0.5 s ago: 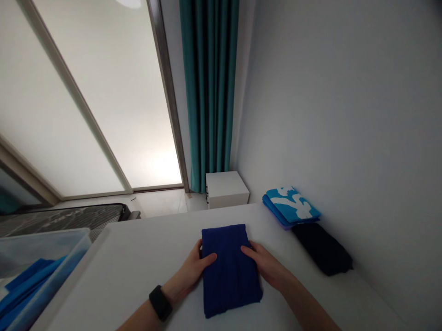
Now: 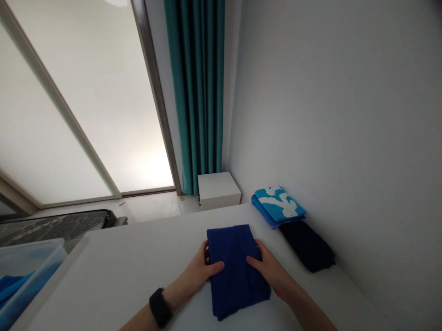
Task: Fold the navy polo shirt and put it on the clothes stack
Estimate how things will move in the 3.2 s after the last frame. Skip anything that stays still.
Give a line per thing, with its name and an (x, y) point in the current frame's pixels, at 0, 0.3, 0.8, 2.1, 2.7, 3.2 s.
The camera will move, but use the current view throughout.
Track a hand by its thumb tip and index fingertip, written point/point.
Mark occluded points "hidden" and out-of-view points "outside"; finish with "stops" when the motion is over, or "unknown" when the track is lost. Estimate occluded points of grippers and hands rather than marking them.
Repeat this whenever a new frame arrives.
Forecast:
folded navy polo shirt: (236, 269) (258, 251) (277, 199) (274, 201) (275, 200) (280, 202)
left hand: (225, 260)/(218, 241) (247, 242)/(237, 226) (275, 192)/(265, 188) (269, 192)/(262, 194) (269, 192)/(264, 195) (277, 192)/(277, 184)
right hand: (247, 256)/(246, 241) (269, 238)/(267, 221) (289, 191)/(286, 181) (268, 192)/(265, 185) (270, 201)/(272, 189) (302, 195)/(291, 187)

